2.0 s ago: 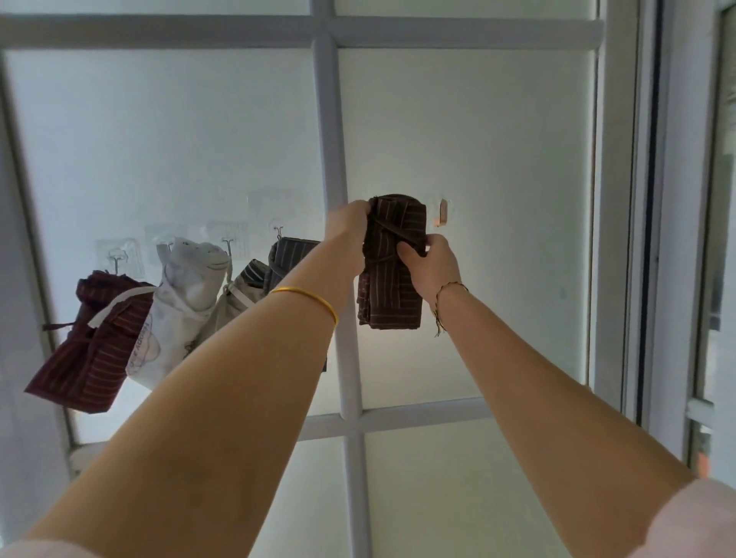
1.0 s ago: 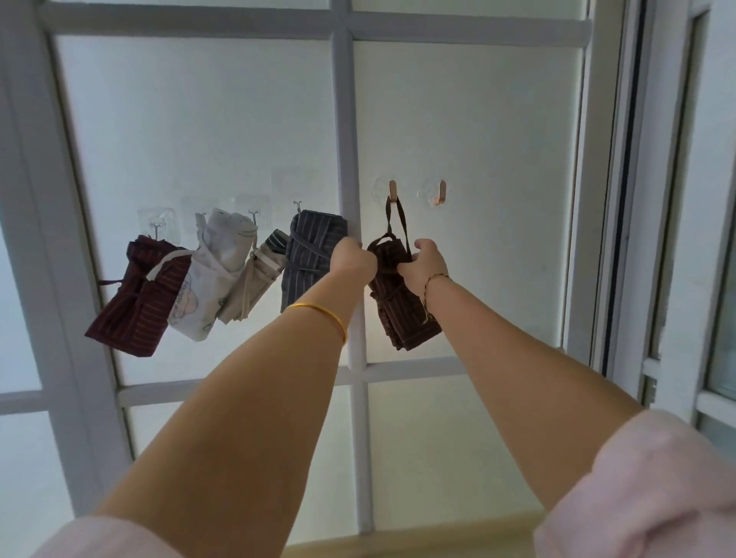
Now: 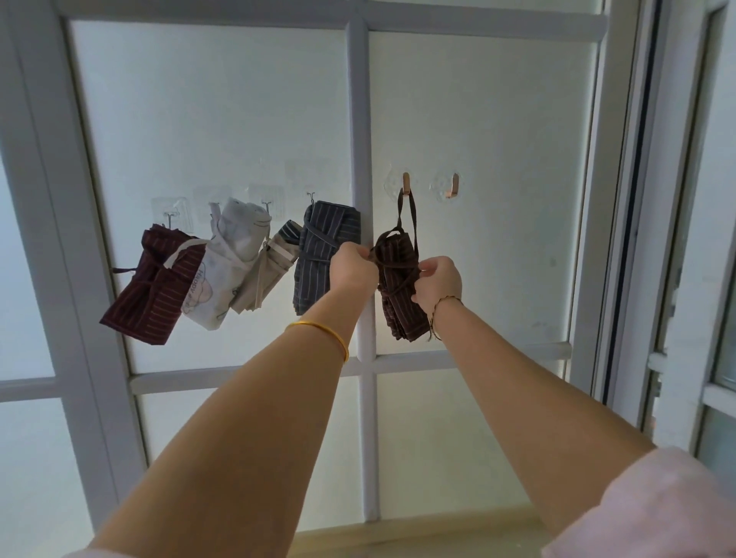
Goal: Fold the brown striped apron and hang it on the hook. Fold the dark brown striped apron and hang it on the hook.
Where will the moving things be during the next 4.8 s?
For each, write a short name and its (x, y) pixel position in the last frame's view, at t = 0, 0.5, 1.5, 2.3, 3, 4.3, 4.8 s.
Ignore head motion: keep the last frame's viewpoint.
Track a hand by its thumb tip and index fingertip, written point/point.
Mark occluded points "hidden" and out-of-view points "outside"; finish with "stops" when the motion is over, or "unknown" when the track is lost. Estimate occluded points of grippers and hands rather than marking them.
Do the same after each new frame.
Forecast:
left hand: (362, 268)/(373, 256) (237, 515)/(255, 500) outside outside outside (53, 516)/(59, 525) (23, 534)/(43, 527)
right hand: (423, 286)/(419, 266) (305, 493)/(296, 484) outside outside outside outside outside

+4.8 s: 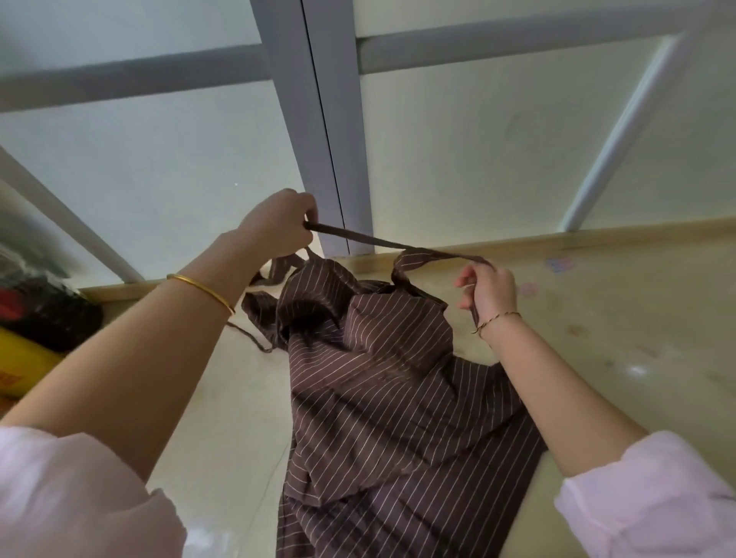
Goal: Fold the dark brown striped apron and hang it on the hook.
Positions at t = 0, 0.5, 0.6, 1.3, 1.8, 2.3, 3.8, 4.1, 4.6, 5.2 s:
dark brown pinstriped apron with pocket: (391, 420) (394, 441) (397, 449) (395, 456) (391, 448) (383, 441) outside outside outside outside
left hand: (301, 228)/(312, 223) (360, 341)/(364, 352) (334, 378)/(335, 388) (341, 277)/(322, 249) (359, 317)/(361, 322) (299, 212)/(311, 212) outside/(510, 548) outside outside outside/(584, 537)
right hand: (475, 268)/(461, 273) (385, 342)/(363, 306) (385, 357)/(391, 353) (442, 289)/(438, 290) (434, 282)/(423, 278) (429, 332)/(424, 321) outside outside outside outside

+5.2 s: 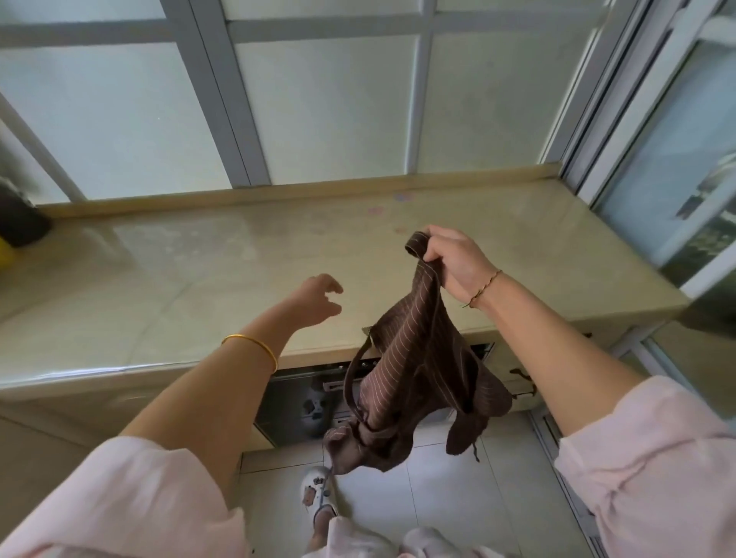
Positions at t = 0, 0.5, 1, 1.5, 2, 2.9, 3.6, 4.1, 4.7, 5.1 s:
dark brown pinstriped apron with pocket: (416, 374) (407, 365) (381, 339) (364, 382) (334, 387) (327, 252) (332, 263) (340, 251) (328, 250) (347, 255)
left hand: (336, 306)/(339, 290) (348, 303)/(343, 299) (315, 226)/(324, 219) (298, 274)/(311, 267) (243, 283)/(252, 284) (407, 197)/(410, 186) (310, 196)/(315, 190) (320, 199)/(318, 188) (382, 223)/(375, 224) (393, 295)/(362, 296)
right hand: (426, 258)/(423, 249) (450, 277)/(436, 242) (485, 212)/(466, 197) (446, 276)/(430, 270) (373, 299)/(370, 306) (496, 230)/(521, 215) (363, 188)/(368, 191) (393, 180)/(404, 166) (423, 237)/(419, 233) (416, 302)/(408, 293)

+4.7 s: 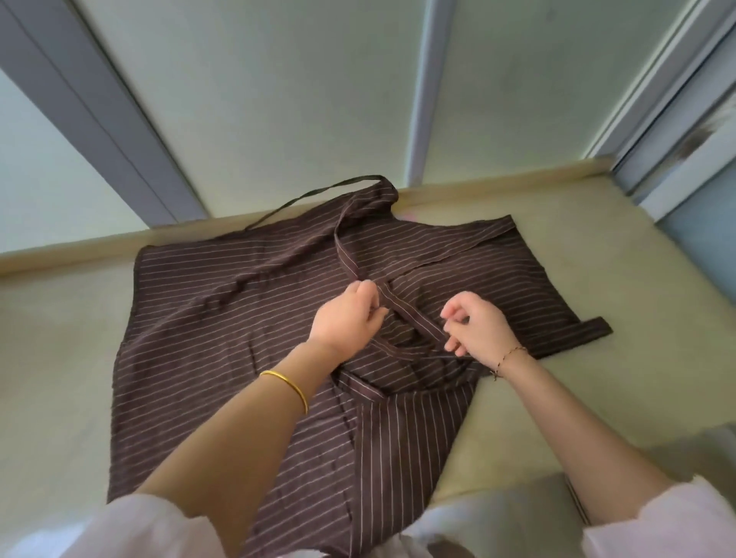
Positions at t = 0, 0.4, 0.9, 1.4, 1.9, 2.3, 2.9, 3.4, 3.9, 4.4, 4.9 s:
dark brown pinstriped apron with pocket: (305, 357) (336, 367) (362, 409) (372, 419) (366, 438) (387, 433) (321, 351) (317, 339) (323, 336) stops
left hand: (385, 303)/(375, 307) (413, 436)/(363, 423) (456, 501)/(454, 500) (460, 469)/(456, 431) unknown
right hand: (449, 320)/(442, 314) (448, 437)/(430, 410) (468, 511)/(435, 433) (461, 456)/(468, 450) (470, 470)/(438, 461) (446, 323)/(413, 301) (373, 250)/(370, 213) (371, 184)/(369, 175) (413, 194)/(416, 176) (368, 233)/(375, 232) (374, 230)/(389, 223)

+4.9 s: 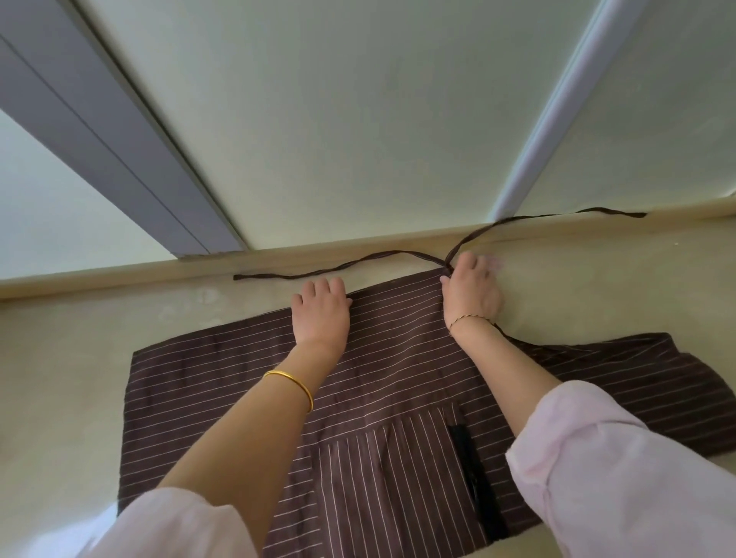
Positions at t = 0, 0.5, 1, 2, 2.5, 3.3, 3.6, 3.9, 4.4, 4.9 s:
dark brown pinstriped apron with pocket: (379, 408) (368, 422) (325, 406) (388, 441) (409, 429) (479, 459) (457, 455) (453, 443) (458, 433) (448, 438)
left hand: (346, 293)/(332, 289) (279, 304)/(262, 307) (256, 297)/(257, 277) (520, 365)/(514, 344) (499, 345)/(496, 326) (578, 372)/(578, 356) (543, 356)/(542, 347) (530, 354)/(538, 334) (540, 360)/(537, 340) (514, 359)/(495, 318)
right hand: (446, 275)/(465, 267) (337, 350)/(330, 324) (341, 346)/(345, 313) (655, 362)/(652, 373) (632, 342)/(628, 328) (720, 386)/outside (609, 372)/(604, 359) (597, 368)/(603, 364) (592, 363)/(592, 355) (542, 403)/(540, 377)

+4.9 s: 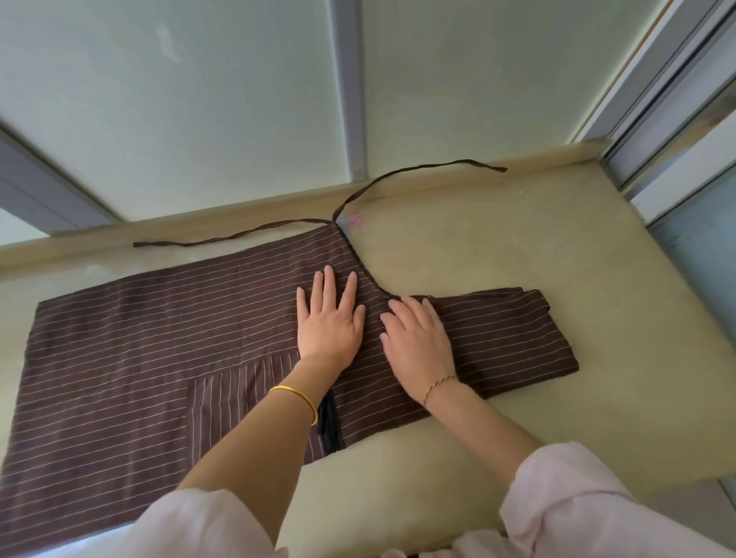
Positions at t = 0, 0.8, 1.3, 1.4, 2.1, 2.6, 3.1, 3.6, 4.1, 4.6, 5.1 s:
dark brown pinstriped apron with pocket: (270, 359) (270, 359) (270, 359) (270, 359) (245, 360) (207, 347) (250, 388) (254, 385) (258, 393) (281, 386) (259, 400)
left hand: (360, 301)/(347, 268) (321, 334)/(316, 313) (259, 361)/(248, 332) (232, 358)/(223, 329) (165, 288)/(163, 267) (95, 264)/(96, 265) (141, 445)/(169, 408) (280, 419)/(322, 382) (304, 422)/(360, 393) (134, 394)/(139, 364) (32, 404)/(2, 421)
right hand: (385, 338)/(387, 316) (385, 364)/(388, 333) (335, 391)/(337, 358) (328, 372)/(332, 355) (283, 261)/(280, 233) (289, 240)/(288, 244) (332, 396)/(325, 366) (394, 414)/(393, 381) (405, 495)/(423, 504) (247, 414)/(244, 372) (234, 412)/(235, 358)

